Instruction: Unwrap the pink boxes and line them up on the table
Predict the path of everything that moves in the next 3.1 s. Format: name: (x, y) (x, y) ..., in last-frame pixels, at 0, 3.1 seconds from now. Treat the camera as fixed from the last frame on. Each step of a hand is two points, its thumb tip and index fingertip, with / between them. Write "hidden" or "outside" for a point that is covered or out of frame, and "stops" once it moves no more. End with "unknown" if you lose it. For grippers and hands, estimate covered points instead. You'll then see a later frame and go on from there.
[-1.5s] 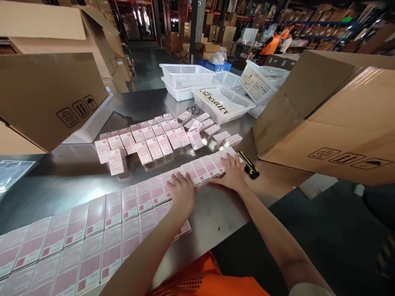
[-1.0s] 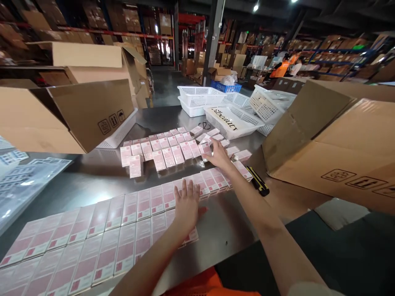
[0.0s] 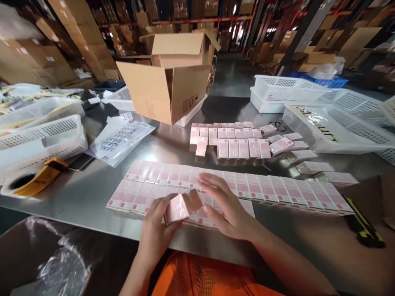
pink box: (183, 206) (264, 225)
left hand: (180, 211)/(176, 194) (147, 205)/(125, 195)
right hand: (207, 206)/(200, 182) (199, 154)/(192, 148)

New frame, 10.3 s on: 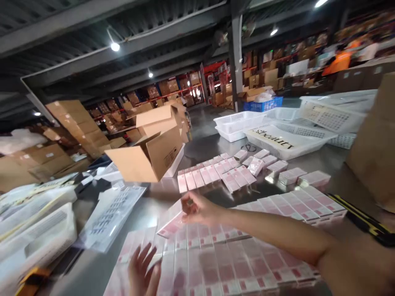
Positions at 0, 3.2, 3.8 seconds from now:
pink box: (230, 183) (182, 219) (181, 247)
left hand: (158, 253)/(146, 236) (153, 256)/(142, 241) (171, 250)/(161, 242)
right hand: (183, 221)/(181, 204) (184, 215)/(180, 200) (198, 237)/(198, 249)

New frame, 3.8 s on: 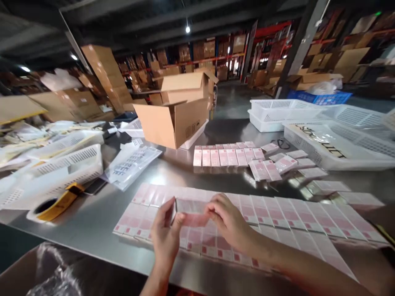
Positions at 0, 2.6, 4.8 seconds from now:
pink box: (193, 212) (358, 264) (358, 264)
pink box: (259, 171) (202, 187) outside
left hand: (182, 211)/(173, 201) (175, 209)/(165, 194) unknown
right hand: (210, 210)/(208, 219) (209, 186)/(209, 171) outside

